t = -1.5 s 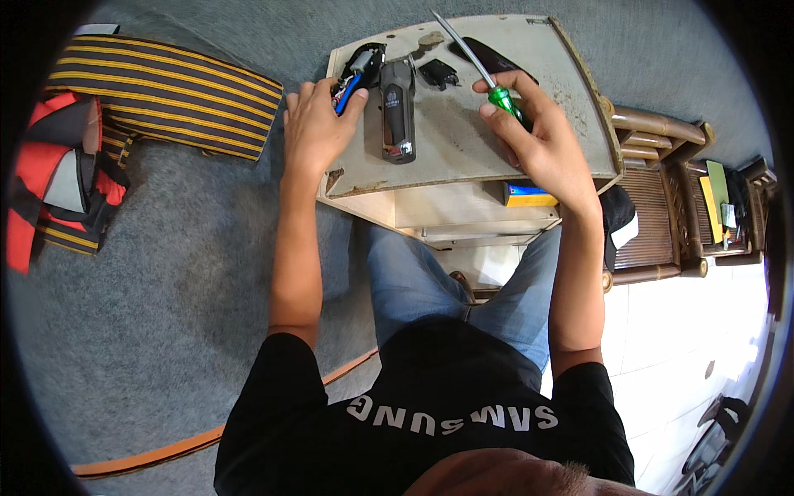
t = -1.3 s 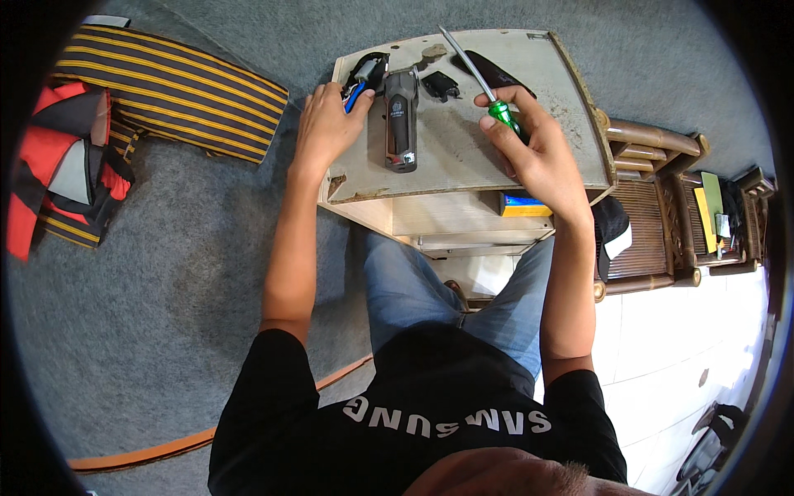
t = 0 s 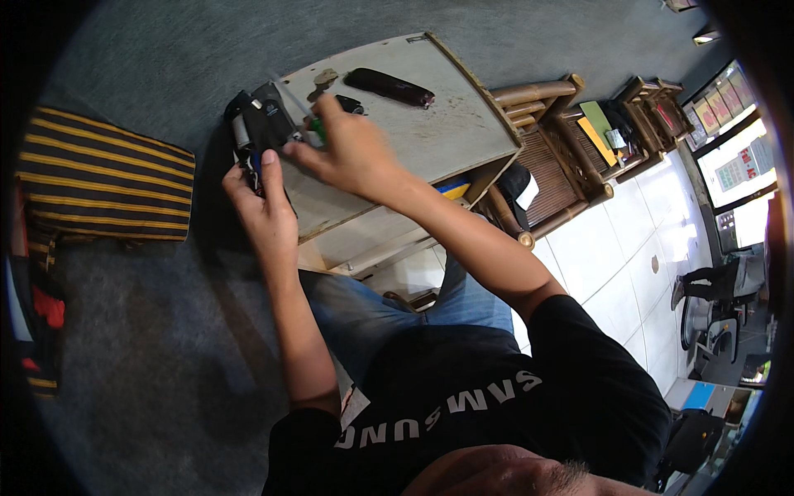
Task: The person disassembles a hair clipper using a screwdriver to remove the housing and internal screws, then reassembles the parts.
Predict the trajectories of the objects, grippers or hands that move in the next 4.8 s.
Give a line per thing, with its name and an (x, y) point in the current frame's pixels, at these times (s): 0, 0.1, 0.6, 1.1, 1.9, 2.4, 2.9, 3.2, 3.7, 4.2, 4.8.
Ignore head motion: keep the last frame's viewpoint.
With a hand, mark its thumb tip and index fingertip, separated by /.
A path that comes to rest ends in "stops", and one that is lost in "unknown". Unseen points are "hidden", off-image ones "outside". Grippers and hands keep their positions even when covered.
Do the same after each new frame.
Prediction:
black hair clipper body with motor and blue battery: (247, 146) (250, 146) (290, 138) (316, 140) (320, 143) (321, 143) (322, 144) (323, 144) (320, 145) (317, 143) (324, 153)
green-handled screwdriver: (310, 122) (346, 110) (461, 70) (428, 84) (448, 78) (445, 78) (452, 75) (451, 76) (454, 75) (449, 77) (447, 78)
gray hair trimmer: (278, 118) (281, 97) stops
left hand: (266, 156)/(257, 157) (273, 156)/(261, 157) (311, 143)/(304, 138) (310, 133)/(319, 129) (296, 141)/(303, 125) unknown
right hand: (295, 151)/(322, 121) (323, 133)/(349, 113) (439, 72)/(442, 77) (412, 107)/(432, 89) (424, 98)/(440, 87) (425, 92)/(438, 89) (441, 90)/(443, 84) (440, 92)/(441, 84) (435, 88)/(440, 83) (429, 95)/(439, 86) (428, 95)/(436, 85)

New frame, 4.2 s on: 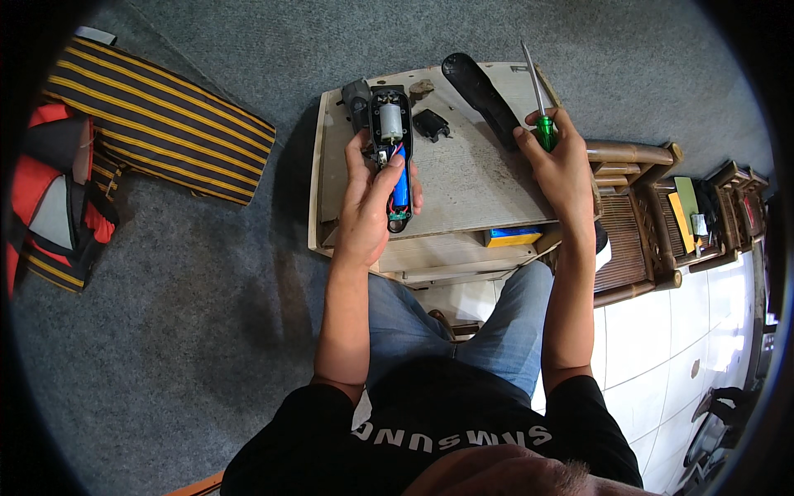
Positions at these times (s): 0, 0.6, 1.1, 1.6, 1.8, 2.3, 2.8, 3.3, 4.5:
dark maroon clipper housing cover: (481, 98) (477, 103) (475, 96) (476, 94) (475, 97) (462, 107) (435, 146) (444, 134) (420, 142)
green-handled screwdriver: (543, 118) (541, 119) (539, 118) (539, 118) (539, 119) (531, 116) (489, 145) (490, 142) (472, 157)
left hand: (394, 155)/(389, 129) (388, 148)/(395, 147) (382, 152)/(409, 152) (389, 151)/(408, 148) (378, 149)/(407, 145) (368, 132)/(391, 131) (405, 142)/(396, 129) (403, 147)/(399, 135) (425, 156)/(399, 126)
right hand: (519, 132)/(532, 125) (518, 132)/(529, 123) (518, 130)/(526, 119) (520, 129)/(526, 122) (519, 130)/(526, 123) (511, 123)/(518, 119) (475, 154)/(480, 142) (471, 165)/(478, 143) (431, 193)/(463, 167)

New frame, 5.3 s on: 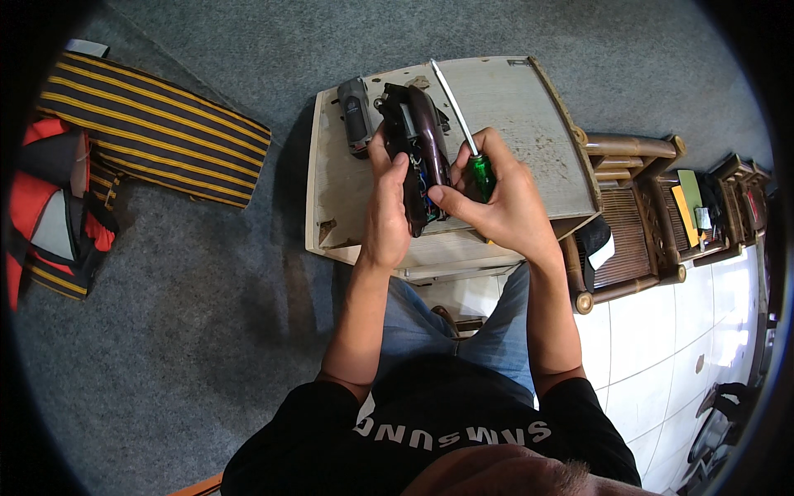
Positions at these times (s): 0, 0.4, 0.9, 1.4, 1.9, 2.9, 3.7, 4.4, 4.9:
black hair clipper body with motor and blue battery: (403, 154) (403, 153) (404, 150) (398, 167) (405, 161) (447, 171) (453, 174) (397, 159) (403, 160)
dark maroon clipper housing cover: (426, 140) (422, 142) (421, 142) (402, 156) (414, 153) (462, 168) (463, 169) (400, 152) (406, 155)
green-handled screwdriver: (476, 156) (473, 158) (466, 160) (472, 156) (480, 148) (507, 135) (507, 145) (543, 125) (479, 91)
left hand: (399, 156)/(411, 118) (412, 166)/(402, 120) (437, 173)/(409, 119) (405, 156)/(403, 138) (434, 179)/(418, 133) (471, 203)/(471, 165) (473, 208)/(470, 156) (399, 138)/(412, 143) (406, 139)/(418, 141)
right hand: (434, 194)/(465, 170) (432, 198)/(464, 168) (434, 198)/(459, 168) (449, 179)/(463, 166) (455, 165)/(468, 161) (491, 127)/(488, 125) (478, 151)/(480, 150) (523, 96)/(518, 119) (458, 99)/(459, 89)

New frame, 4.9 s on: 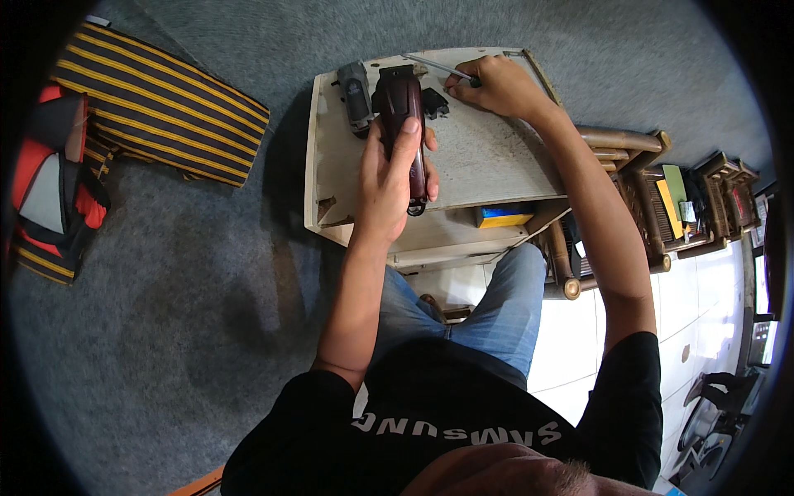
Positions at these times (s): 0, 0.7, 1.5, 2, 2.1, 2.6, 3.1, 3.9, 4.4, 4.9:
black hair clipper body with motor and blue battery: (403, 139) (376, 145) (388, 150) (397, 150) (399, 151) (407, 152) (409, 151) (412, 150) (413, 154) (405, 172)
dark maroon clipper housing cover: (406, 134) (381, 140) (395, 145) (406, 145) (408, 146) (417, 150) (418, 149) (422, 149) (422, 153) (411, 172)
green-handled screwdriver: (471, 79) (459, 84) (451, 86) (486, 98) (496, 116) (489, 127) (492, 129) (492, 130) (486, 126) (465, 127)
left hand: (407, 118)/(417, 122) (381, 125)/(393, 129) (398, 138)/(401, 131) (412, 151)/(408, 136) (415, 154)/(413, 135) (421, 160)/(424, 136) (428, 163)/(424, 137) (435, 172)/(420, 128) (433, 180)/(416, 132) (423, 135)/(423, 133)
right hand: (452, 86)/(452, 77) (443, 92)/(440, 78) (438, 91)/(439, 80) (447, 83)/(441, 86) (461, 95)/(447, 98) (449, 106)/(440, 104) (454, 112)/(448, 107) (452, 117)/(452, 107) (451, 115)/(440, 110) (432, 127)/(431, 116)

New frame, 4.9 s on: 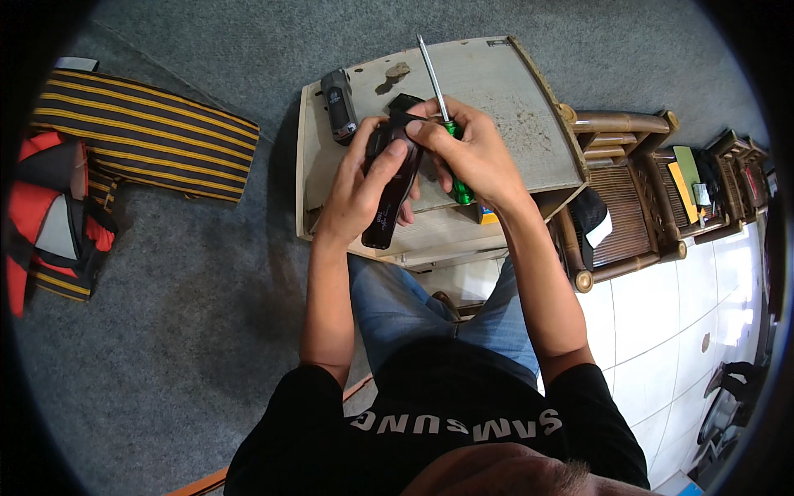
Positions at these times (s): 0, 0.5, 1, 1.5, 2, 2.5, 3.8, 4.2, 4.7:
dark maroon clipper housing cover: (393, 176) (379, 169) (386, 172) stops
green-handled screwdriver: (448, 124) (469, 100) (496, 105) (496, 119) (498, 120) (497, 128) (502, 124) (503, 116) (506, 119)
left hand: (399, 138)/(405, 135) (355, 134)/(371, 114) (391, 145)/(372, 114) (387, 142)/(370, 116) (389, 144)/(366, 119) (393, 144)/(367, 121) (403, 149)/(385, 124) stops
right hand: (411, 128)/(414, 117) (465, 101)/(465, 84) (514, 129)/(507, 101) (535, 121)/(531, 99) (538, 119)/(533, 95) (538, 132)/(543, 104) (555, 147)/(568, 114) (553, 126)/(562, 104) (574, 126)/(562, 108)

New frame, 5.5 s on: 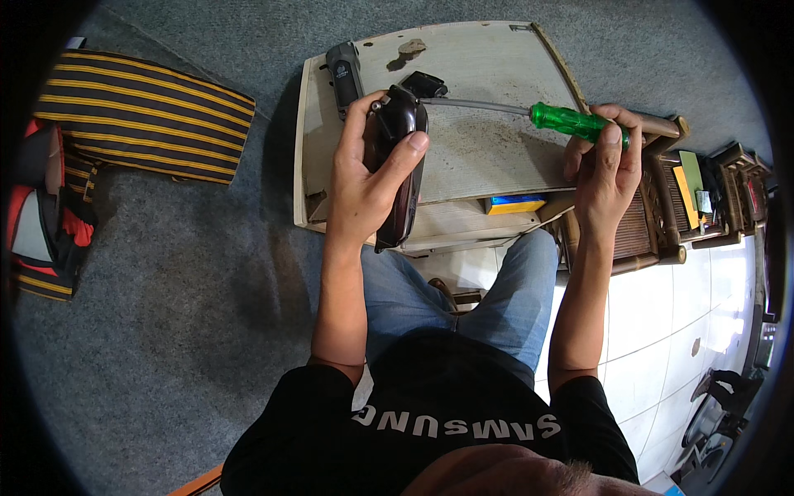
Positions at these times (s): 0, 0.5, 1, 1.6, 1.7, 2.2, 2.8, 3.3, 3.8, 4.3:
green-handled screwdriver: (533, 113) (537, 116) (536, 114) (534, 116) (533, 117) (531, 118) (530, 130) (534, 122) stops
right hand: (611, 127)/(593, 107) (616, 128)/(595, 104) (617, 126)/(603, 112) (620, 128)/(594, 115) (620, 125)/(597, 112) (611, 125)/(600, 137) (603, 135)/(581, 160) (625, 127)/(599, 111) (605, 144)/(609, 117) (601, 123)/(585, 111)

